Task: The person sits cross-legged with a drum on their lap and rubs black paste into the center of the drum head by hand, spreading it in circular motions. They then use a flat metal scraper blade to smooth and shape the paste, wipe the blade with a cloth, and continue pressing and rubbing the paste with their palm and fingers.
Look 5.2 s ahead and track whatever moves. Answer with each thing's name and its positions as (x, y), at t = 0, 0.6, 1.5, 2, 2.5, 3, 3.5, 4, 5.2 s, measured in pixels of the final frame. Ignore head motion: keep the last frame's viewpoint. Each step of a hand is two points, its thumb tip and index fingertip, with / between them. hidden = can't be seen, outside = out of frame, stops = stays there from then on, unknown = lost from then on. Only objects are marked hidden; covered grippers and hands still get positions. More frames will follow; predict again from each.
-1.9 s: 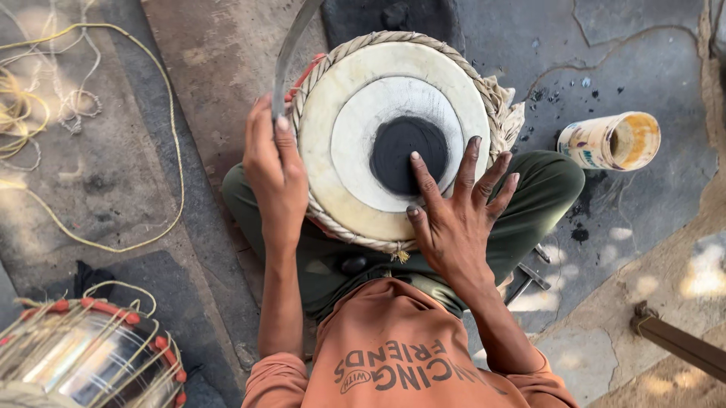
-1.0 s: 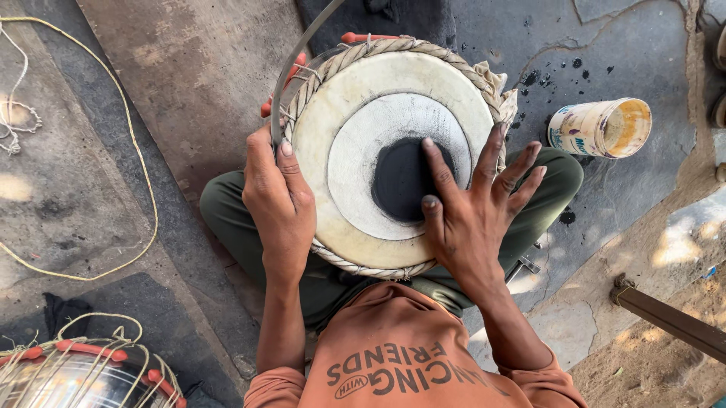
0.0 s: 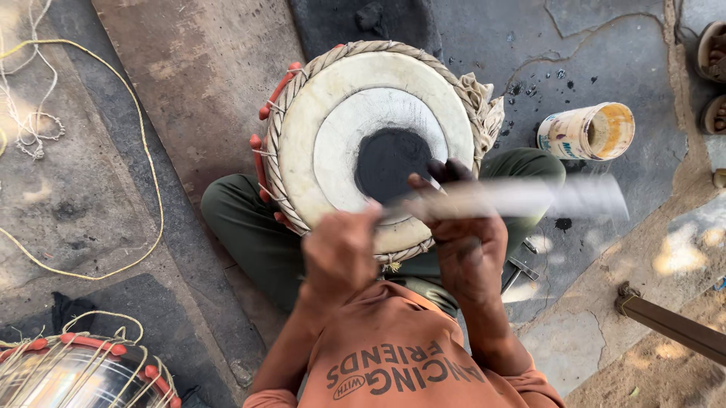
flat metal scraper blade: (499, 199) (525, 217) (529, 254) (510, 255) (548, 247) (535, 246) (597, 148) (643, 231) (563, 207)
crumpled beige rag: (483, 110) (483, 110) (483, 110) (483, 110) (483, 110) (483, 110) (483, 110) (466, 109) (542, 175)
left hand: (364, 217)/(360, 201) (417, 235)/(422, 235) (413, 240)/(427, 233) (440, 273)/(451, 234) (516, 271)/(524, 241) (294, 98)/(286, 55) (151, 182)/(100, 159) (474, 136)/(450, 105) (560, 179)/(558, 170)
right hand: (472, 248)/(451, 180) (512, 242)/(491, 219) (520, 260)/(515, 245) (548, 242)/(533, 216) (551, 246)/(541, 226) (566, 238)/(557, 220) (628, 129)/(619, 121) (669, 242)/(695, 243) (575, 228)/(567, 223)

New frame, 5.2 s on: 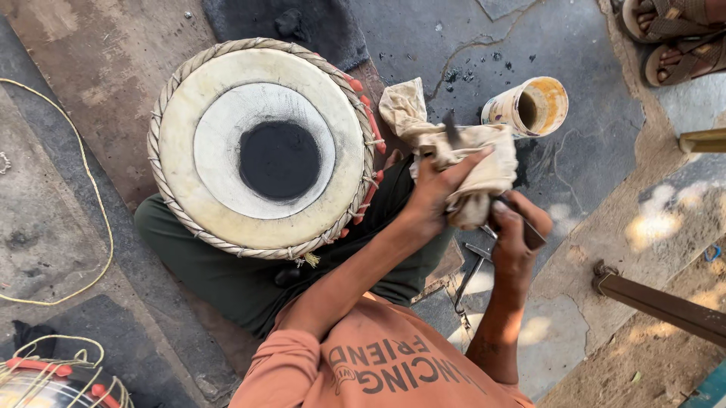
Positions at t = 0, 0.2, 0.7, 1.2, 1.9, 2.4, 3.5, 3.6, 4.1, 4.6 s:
flat metal scraper blade: (495, 187) (521, 205) (533, 227) (465, 218) (293, 154) (302, 118) (302, 131) (302, 138) (301, 193) (283, 164)
crumpled beige rag: (463, 156) (473, 161) (420, 115) (398, 113) stops
left hand: (483, 159)/(485, 150) (512, 150)/(507, 149) (417, 109)/(399, 109) (416, 209)/(431, 187) (247, 182)/(243, 169) (253, 155)/(257, 134) (267, 179)/(266, 162) (264, 186)/(263, 171) (256, 235)/(254, 220) (232, 215)/(227, 198)
right hand: (508, 207)/(501, 203) (532, 235)/(527, 234) (556, 280)/(555, 277) (520, 230)/(512, 238) (374, 176)/(368, 160) (363, 152)/(350, 128) (360, 165)/(350, 143) (359, 170)/(348, 148) (365, 213)/(343, 196) (352, 175)/(332, 164)

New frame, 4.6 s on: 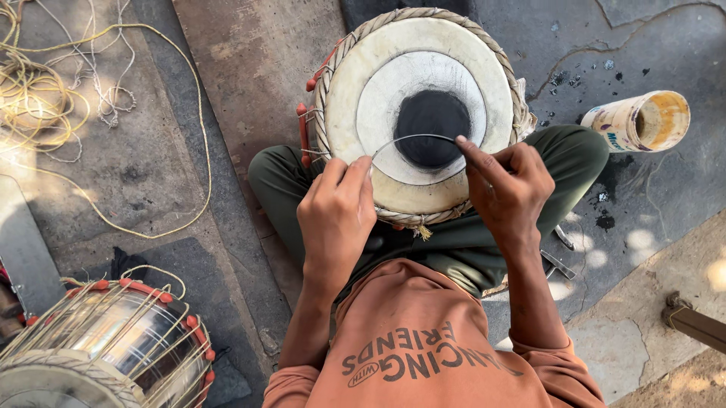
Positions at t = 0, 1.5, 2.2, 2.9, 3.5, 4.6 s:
flat metal scraper blade: (420, 136) (571, 152) (576, 174) (431, 144) (375, 129) (542, 95)
left hand: (366, 177)/(368, 160) (492, 225)/(497, 200) (500, 246)/(510, 222) (416, 197)/(416, 183) (382, 174)/(376, 164) (490, 168)/(489, 155)
right hand: (475, 158)/(465, 143) (527, 195)/(528, 195) (600, 170)/(597, 164) (627, 104)/(650, 97) (535, 55)/(526, 59) (525, 118)/(521, 101)

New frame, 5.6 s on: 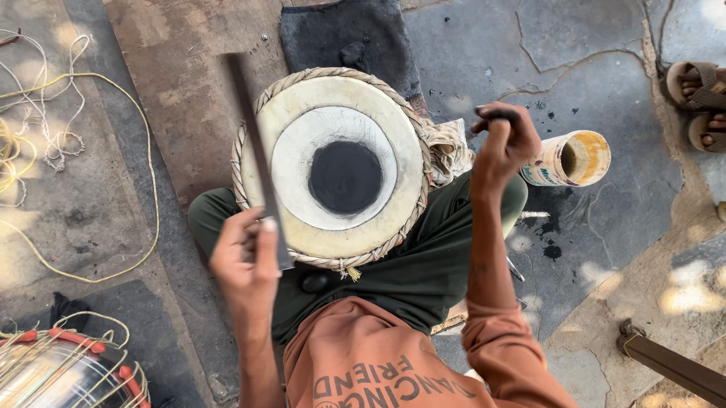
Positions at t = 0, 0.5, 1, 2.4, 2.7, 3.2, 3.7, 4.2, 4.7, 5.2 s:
tabla drum with cream head and black center: (331, 168) (331, 168) (331, 168) (331, 168) (331, 168) (347, 165) stops
flat metal scraper blade: (259, 159) (276, 172) (290, 168) (274, 149) (248, 47) hidden hidden hidden hidden hidden
dark square cloth: (347, 43) (346, 48) (342, 44) (304, 56) stops
left hand: (274, 223)/(272, 210) (283, 206)/(276, 200) (287, 207)/(281, 202) (278, 202)/(272, 194) (255, 71)/(241, 57) (307, 48)/(299, 43) (309, 51)/(300, 41) (318, 52)/(314, 59) (317, 55)/(313, 62) (312, 53)/(308, 60)
right hand: (499, 109)/(482, 103) (405, 68)/(417, 74) (416, 46)/(418, 45) (420, 44)/(420, 28) (406, 216)/(399, 180) (375, 208)/(367, 172) (365, 200)/(348, 171) (397, 224)/(361, 200) (402, 215)/(379, 189) (382, 255)/(355, 231)

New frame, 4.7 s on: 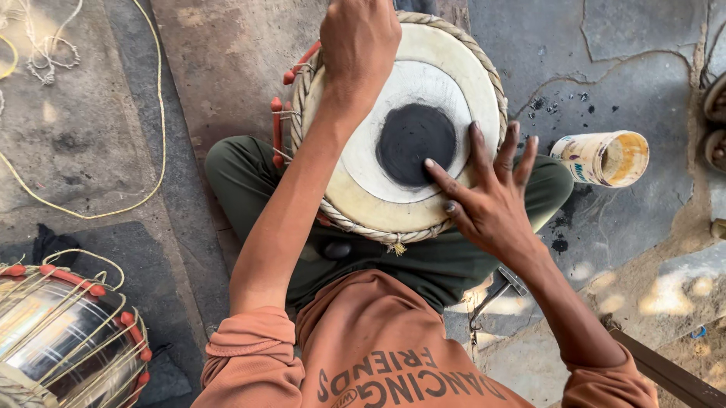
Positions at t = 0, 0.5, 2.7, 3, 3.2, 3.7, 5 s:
left hand: outside/(374, 1) outside (380, 14)/(378, 33) unknown
right hand: (444, 192)/(425, 161) (425, 232)/(397, 203) (449, 181)/(433, 149) (414, 217)/(398, 171) (419, 180)/(416, 132) (402, 195)/(398, 141) (439, 170)/(432, 128)

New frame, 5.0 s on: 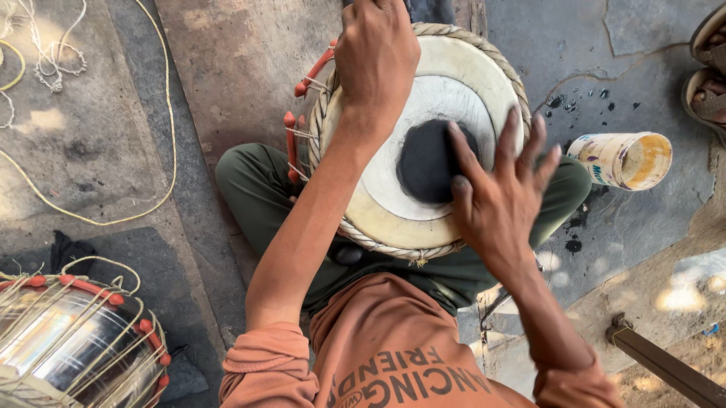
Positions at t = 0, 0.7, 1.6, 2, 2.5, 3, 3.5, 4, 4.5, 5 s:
left hand: (390, 5)/outside (390, 8)/outside (386, 3)/outside (384, 3)/outside (327, 20)/outside outside outside outside outside outside
right hand: (455, 178)/(448, 134) (453, 210)/(446, 172) (458, 170)/(447, 132) (425, 193)/(416, 153) (487, 170)/(535, 136) (426, 209)/(418, 166) (442, 159)/(435, 116) (418, 165)/(404, 127) (430, 199)/(416, 164) (452, 167)/(441, 126)

